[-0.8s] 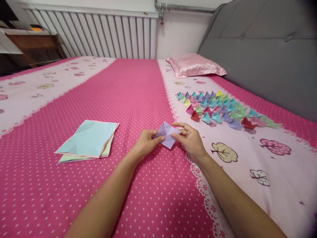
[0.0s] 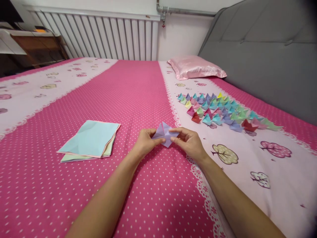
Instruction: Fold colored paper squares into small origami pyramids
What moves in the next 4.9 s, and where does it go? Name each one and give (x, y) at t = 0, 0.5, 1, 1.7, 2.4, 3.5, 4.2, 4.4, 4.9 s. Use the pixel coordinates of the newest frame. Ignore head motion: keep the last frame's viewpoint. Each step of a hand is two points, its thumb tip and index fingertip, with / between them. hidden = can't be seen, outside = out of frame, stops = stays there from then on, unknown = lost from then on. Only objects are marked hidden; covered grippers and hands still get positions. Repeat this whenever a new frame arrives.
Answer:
purple origami paper: (165, 134) (166, 133) (165, 135) (162, 135) (167, 133) (169, 137) (169, 136) (169, 134) (175, 145)
left hand: (168, 140)/(166, 138) (167, 139)/(165, 139) (168, 139)/(165, 139) (166, 136)/(164, 139) (171, 139)/(169, 136) (169, 142)/(170, 142) (175, 141)/(174, 145) (174, 140)/(168, 149) (174, 145)/(164, 151)
right hand: (171, 138)/(169, 131) (170, 138)/(169, 132) (171, 137)/(168, 136) (172, 135)/(170, 136) (173, 136)/(173, 132) (174, 134)/(173, 134) (173, 136)/(172, 135) (174, 135)/(173, 134) (172, 136)/(170, 137)

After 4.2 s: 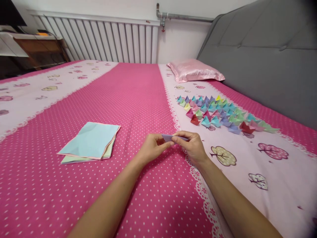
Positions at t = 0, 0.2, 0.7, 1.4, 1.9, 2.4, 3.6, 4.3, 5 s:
purple origami paper: (168, 138) (169, 136) (175, 146) (170, 141) (170, 139) (168, 136) (176, 140) (169, 138) (169, 139)
left hand: (174, 143)/(173, 146) (174, 142)/(168, 151) (173, 147)/(164, 152) (168, 134)/(166, 145) (167, 132)/(166, 143) (164, 129)/(166, 140) (181, 147)/(181, 139) (172, 140)/(174, 135) (180, 147)/(178, 149)
right hand: (172, 138)/(172, 137) (173, 137)/(172, 136) (171, 138)/(170, 139) (174, 134)/(174, 139) (173, 138)/(170, 132) (171, 141)/(167, 130) (176, 141)/(169, 135) (175, 139)/(165, 130) (171, 138)/(170, 138)

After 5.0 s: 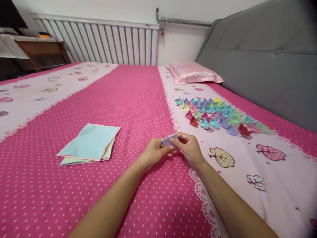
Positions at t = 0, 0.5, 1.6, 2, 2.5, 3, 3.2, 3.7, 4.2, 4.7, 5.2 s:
left hand: (179, 148)/(177, 151) (178, 151)/(175, 154) (176, 145)/(173, 149) (179, 148)/(174, 154) (171, 139)/(172, 145) (162, 134)/(164, 136) (164, 136)/(165, 139) (168, 139)/(172, 138) (173, 139)/(175, 140) (173, 141)/(172, 142) (170, 137)/(171, 141)
right hand: (171, 139)/(169, 139) (176, 134)/(176, 138) (172, 138)/(169, 135) (170, 139)/(169, 138) (168, 144)/(169, 134) (170, 149)/(163, 139) (170, 148)/(163, 141) (170, 140)/(167, 138) (171, 139)/(174, 134) (171, 139)/(172, 139) (174, 135)/(171, 130)

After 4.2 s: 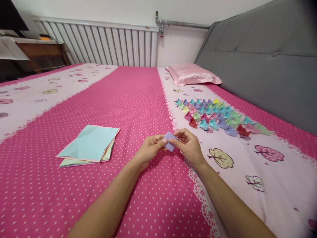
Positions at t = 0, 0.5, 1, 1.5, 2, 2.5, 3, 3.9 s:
purple origami paper: (170, 141) (170, 143) (168, 141) (170, 153) (164, 140) (165, 141) (167, 138) (169, 134)
left hand: (172, 140)/(175, 141) (173, 143)/(171, 143) (169, 139)/(170, 142) (173, 148)/(171, 152) (170, 142)/(164, 137) (167, 144)/(168, 135) (165, 139)/(164, 138) (169, 137)/(168, 138)
right hand: (171, 140)/(173, 135) (171, 141)/(171, 140) (173, 137)/(170, 131) (170, 142)/(168, 135) (169, 144)/(166, 138) (169, 142)/(169, 139) (172, 138)/(171, 137) (172, 138)/(173, 138)

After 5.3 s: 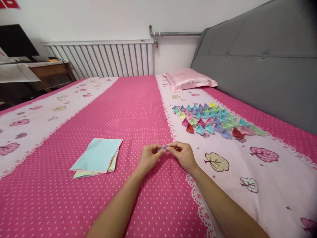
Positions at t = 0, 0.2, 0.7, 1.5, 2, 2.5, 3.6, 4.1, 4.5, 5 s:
left hand: (168, 150)/(166, 151) (169, 151)/(166, 152) (164, 147)/(164, 151) (161, 143)/(166, 143) (166, 148)/(167, 141) (163, 153)/(170, 145) (171, 153)/(167, 154) (173, 154)/(169, 155) (172, 154)/(169, 156) (169, 150)/(166, 152)
right hand: (167, 147)/(166, 147) (168, 147)/(166, 147) (168, 147)/(168, 148) (170, 144)/(169, 147) (168, 145)/(166, 148) (167, 147)/(165, 153) (165, 150)/(165, 150) (168, 147)/(167, 150) (167, 148)/(169, 153) (168, 148)/(166, 146)

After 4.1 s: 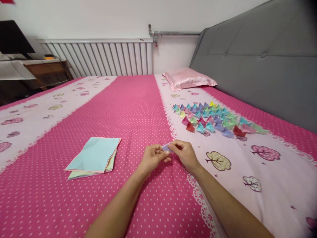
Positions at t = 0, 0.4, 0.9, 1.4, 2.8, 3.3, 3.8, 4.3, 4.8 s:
purple origami paper: (166, 148) (166, 150) (164, 146) (164, 149) (165, 156) stops
left hand: (174, 152)/(170, 153) (173, 152)/(170, 155) (169, 148)/(167, 150) (165, 147)/(166, 146) (159, 151)/(163, 151) (155, 152)/(160, 154) (160, 156)/(164, 157) stops
right hand: (168, 145)/(167, 148) (168, 146)/(170, 152) (168, 146)/(167, 144) (166, 148)/(165, 147) (171, 152)/(170, 153) (173, 154)/(170, 153) (171, 161)/(163, 159) (168, 158)/(165, 161) (166, 157)/(162, 155)

